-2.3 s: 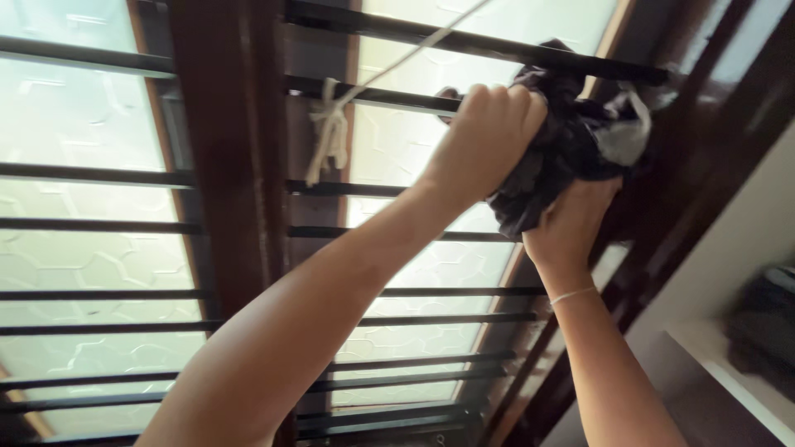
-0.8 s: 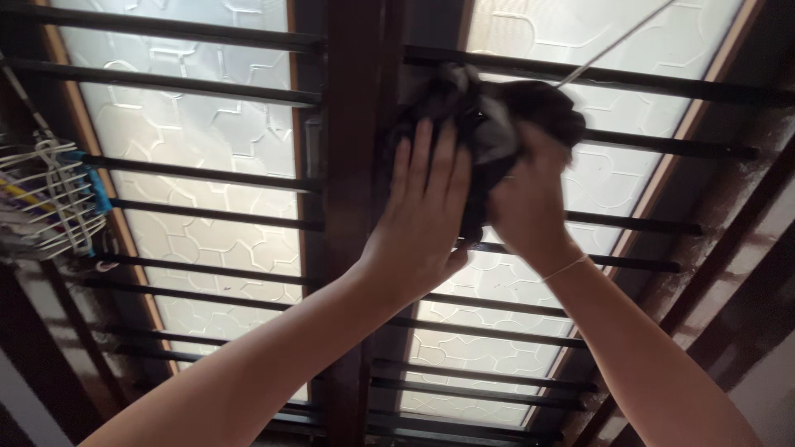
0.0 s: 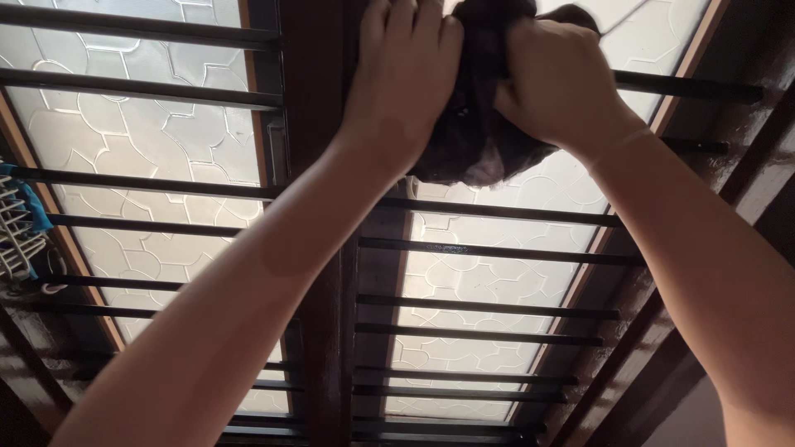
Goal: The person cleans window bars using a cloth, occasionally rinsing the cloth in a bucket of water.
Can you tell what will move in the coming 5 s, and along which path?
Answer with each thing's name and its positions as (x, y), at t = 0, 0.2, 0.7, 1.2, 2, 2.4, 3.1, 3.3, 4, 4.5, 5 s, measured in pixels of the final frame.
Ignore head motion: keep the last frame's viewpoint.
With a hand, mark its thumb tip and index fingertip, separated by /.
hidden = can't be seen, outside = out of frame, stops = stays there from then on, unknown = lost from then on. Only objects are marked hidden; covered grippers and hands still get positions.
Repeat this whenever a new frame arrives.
dark cleaning cloth: (484, 93) (537, 98) (492, 128) (576, 179) (624, 190) (665, 240) (581, 189) (586, 174) (559, 141) (625, 191) (765, 175)
left hand: (434, 68)/(449, 19) (456, 119)/(470, 76) (426, 163)/(443, 92) (479, 204)/(505, 174) (579, 249)/(546, 199) (600, 278)/(602, 257) (549, 222)/(537, 179) (544, 234)/(531, 188) (534, 210)/(508, 167) (586, 190)/(618, 153) (710, 198)/(732, 176)
right hand: (502, 81)/(525, 62) (565, 119)/(586, 64) (507, 178)/(511, 141) (584, 177)/(594, 149) (572, 266)/(576, 240) (585, 319)/(628, 290) (587, 181)/(645, 123) (574, 153)/(628, 89) (532, 111)/(565, 46) (632, 192)/(661, 146) (772, 150)/outside

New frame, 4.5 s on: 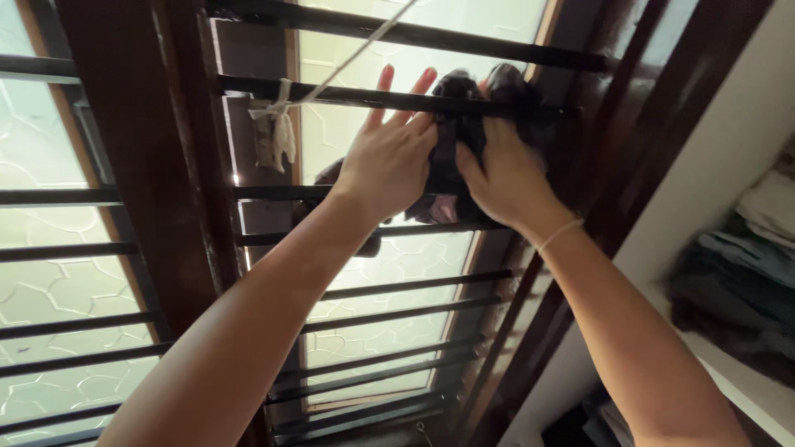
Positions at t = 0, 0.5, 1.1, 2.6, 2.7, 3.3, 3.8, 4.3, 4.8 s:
dark cleaning cloth: (457, 149) (549, 123) (563, 119) (515, 147) (515, 152) (342, 157) (530, 155) (542, 168) (418, 145)
left hand: (421, 151)/(445, 112) (513, 149)/(524, 126) (523, 132)/(544, 106) (472, 170)/(492, 152) (466, 175)/(488, 157) (316, 191)/(302, 188) (530, 201)/(499, 182) (513, 191)/(513, 183) (387, 147)/(373, 130)
right hand: (463, 149)/(482, 104) (555, 101)/(592, 86) (573, 80)/(569, 48) (539, 103)/(549, 74) (537, 100)/(546, 84) (333, 81)/(329, 48) (566, 105)/(565, 74) (578, 183)/(587, 125) (431, 136)/(431, 79)

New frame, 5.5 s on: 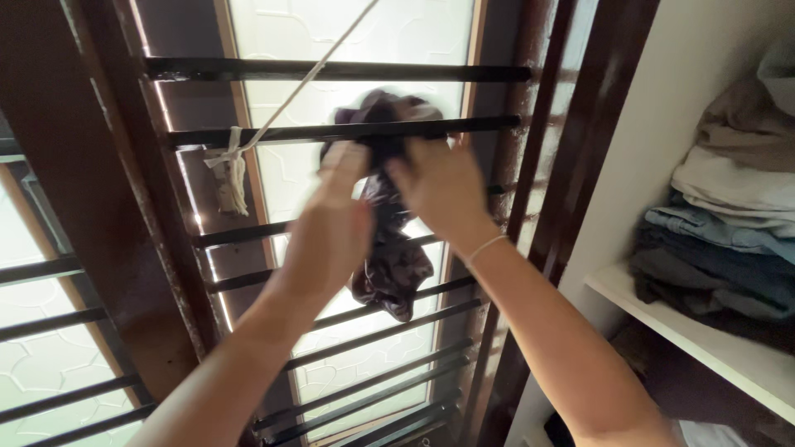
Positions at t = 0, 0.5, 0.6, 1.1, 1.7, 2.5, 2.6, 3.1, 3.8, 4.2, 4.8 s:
dark cleaning cloth: (388, 186) (407, 158) (393, 155) (366, 222) (506, 156) (392, 133) (361, 128) (449, 148) (367, 147) (421, 152) (376, 182)
left hand: (366, 202)/(360, 153) (393, 194)/(377, 134) (378, 204)/(347, 150) (347, 210)/(332, 220) (457, 207)/(437, 169) (350, 137)/(345, 108) (329, 138)/(323, 109) (390, 178)/(387, 136) (345, 196)/(318, 147) (367, 197)/(345, 142) (329, 197)/(329, 179)
right hand: (393, 164)/(411, 148) (410, 115)/(447, 104) (384, 113)/(420, 101) (367, 190)/(357, 191) (520, 113)/(536, 99) (320, 39)/(323, 5) (273, 41)/(264, 0) (437, 87)/(460, 72) (283, 46)/(306, 57) (387, 125)/(399, 69) (299, 98)/(299, 56)

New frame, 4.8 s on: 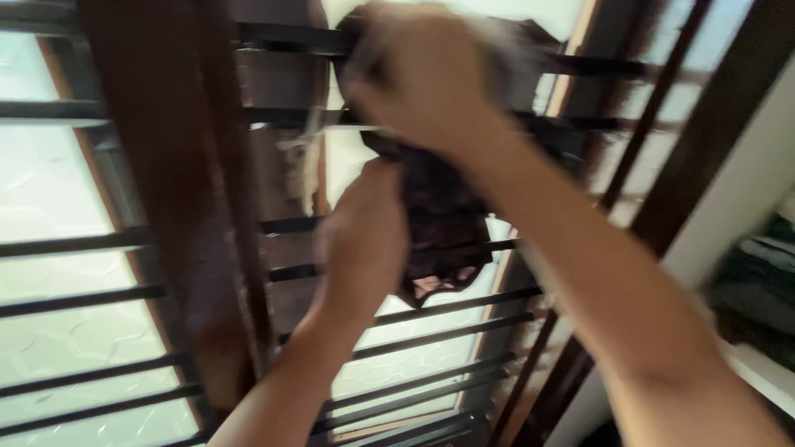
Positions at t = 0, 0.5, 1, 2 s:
dark cleaning cloth: (447, 174) (522, 126) (532, 126) (567, 154)
left hand: (393, 191)/(394, 171) (466, 208)/(476, 149) (457, 224)/(468, 199) (547, 233)/(564, 211)
right hand: (363, 78)/(367, 29) (549, 73)/(543, 35) (549, 86)/(555, 65) (536, 50)/(524, 42)

